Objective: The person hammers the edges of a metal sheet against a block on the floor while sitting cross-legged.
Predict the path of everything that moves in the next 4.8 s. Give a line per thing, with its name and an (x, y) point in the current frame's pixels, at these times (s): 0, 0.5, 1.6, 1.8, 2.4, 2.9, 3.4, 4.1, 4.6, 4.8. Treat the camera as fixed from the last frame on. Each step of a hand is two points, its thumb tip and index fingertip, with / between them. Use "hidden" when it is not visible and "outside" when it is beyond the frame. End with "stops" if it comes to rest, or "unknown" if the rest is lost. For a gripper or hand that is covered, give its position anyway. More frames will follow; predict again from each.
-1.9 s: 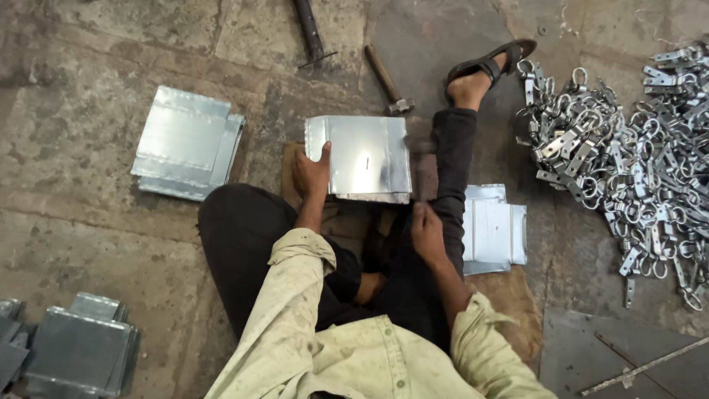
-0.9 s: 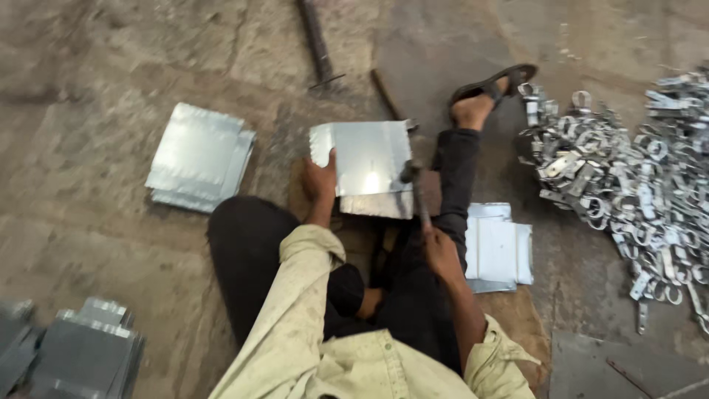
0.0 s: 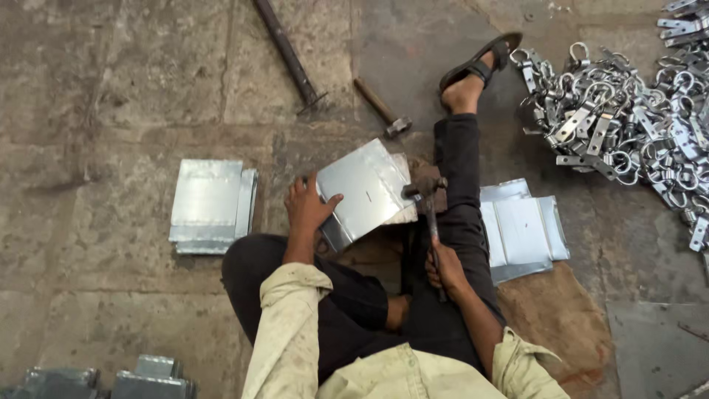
galvanized metal sheet: (357, 194) (360, 210) (358, 198) (364, 202) (370, 199) (370, 206) (370, 204) (372, 205) (372, 199) (370, 197)
ball-peen hammer: (429, 208) (434, 208) (439, 214) (437, 217) (423, 206) (510, 168) (570, 122) (453, 153) (629, 117) (455, 166)
left hand: (343, 198)/(315, 170) (344, 197)/(318, 185) (336, 202)/(322, 198) (338, 202)/(309, 178) (351, 199)/(324, 206) (346, 205)/(321, 211) (344, 203)/(320, 210) (347, 204)/(323, 213) (345, 196)/(323, 203) (344, 196)/(321, 205)
right hand: (438, 237)/(434, 260) (441, 236)/(439, 260) (443, 242)/(441, 265) (438, 248)/(436, 270) (423, 247)/(427, 258) (450, 200)/(453, 197) (507, 189)/(484, 189) (442, 203)/(443, 200) (538, 192)/(508, 182) (449, 210)/(440, 206)

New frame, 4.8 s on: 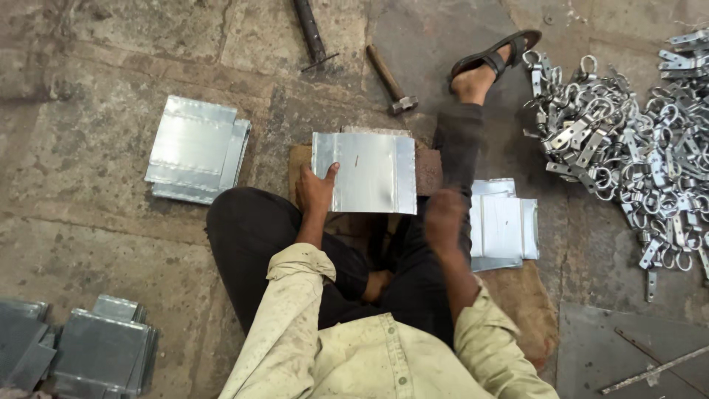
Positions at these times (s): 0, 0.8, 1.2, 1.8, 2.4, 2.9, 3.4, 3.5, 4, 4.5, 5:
ball-peen hammer: (456, 155) (440, 136) (442, 162) (425, 167) (420, 161) (500, 170) (626, 168) (512, 179) (595, 138) (616, 117) (477, 137)
right hand: (443, 197)/(434, 192) (447, 185)/(442, 196) (432, 200)/(430, 199) (430, 204)/(428, 209) (433, 201)/(430, 211) (453, 206)/(448, 204) (516, 217)/(491, 210) (459, 219)/(453, 211) (500, 205)/(483, 202) (538, 206)/(515, 210) (478, 205)/(470, 219)

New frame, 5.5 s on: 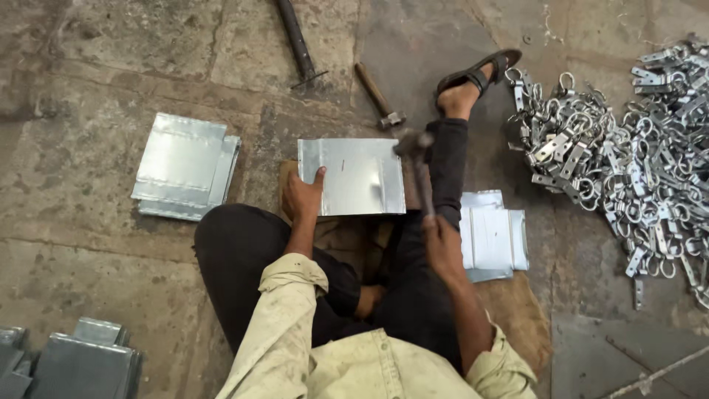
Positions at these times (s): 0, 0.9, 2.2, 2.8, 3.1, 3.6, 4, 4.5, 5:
galvanized metal sheet: (351, 176) (351, 169) (348, 167) (349, 165) (349, 170) (346, 160) (349, 161) (354, 187) (354, 181)
ball-peen hammer: (419, 166) (527, 217) (412, 195) (402, 201) (483, 188) (431, 194) (425, 202) (480, 166) (398, 164)
left hand: (325, 164)/(299, 172) (321, 163)/(300, 165) (322, 164)/(295, 170) (320, 160)/(297, 167) (320, 161)/(293, 158) (319, 161)/(292, 164) (320, 157)/(291, 155) (327, 179)/(303, 185) (326, 175)/(303, 183)
right hand: (429, 216)/(427, 225) (465, 238)/(451, 227) (421, 238)/(421, 235) (417, 245)/(423, 243) (466, 249)/(450, 251) (429, 249)/(430, 247) (424, 250)/(427, 248) (445, 218)/(448, 218) (415, 193)/(419, 193)

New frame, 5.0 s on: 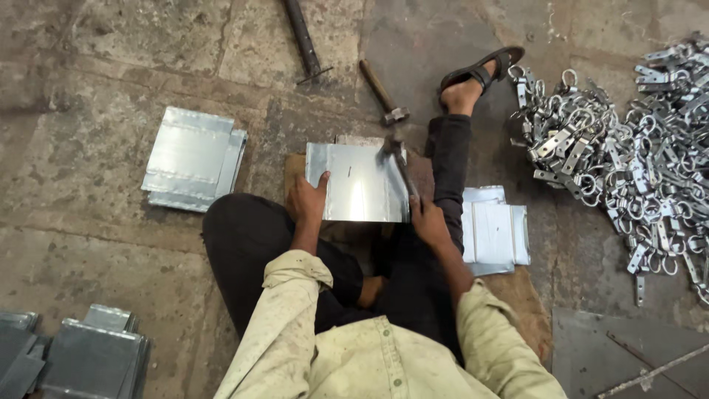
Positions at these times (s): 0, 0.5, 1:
galvanized metal sheet: (357, 182) (355, 169) (352, 159)
ball-peen hammer: (400, 166) (410, 162) (413, 173)
left hand: (329, 175)/(307, 184) (327, 165)/(306, 173) (323, 149)/(303, 161)
right hand: (416, 195)/(421, 194) (413, 209)/(415, 214) (418, 219)/(419, 228)

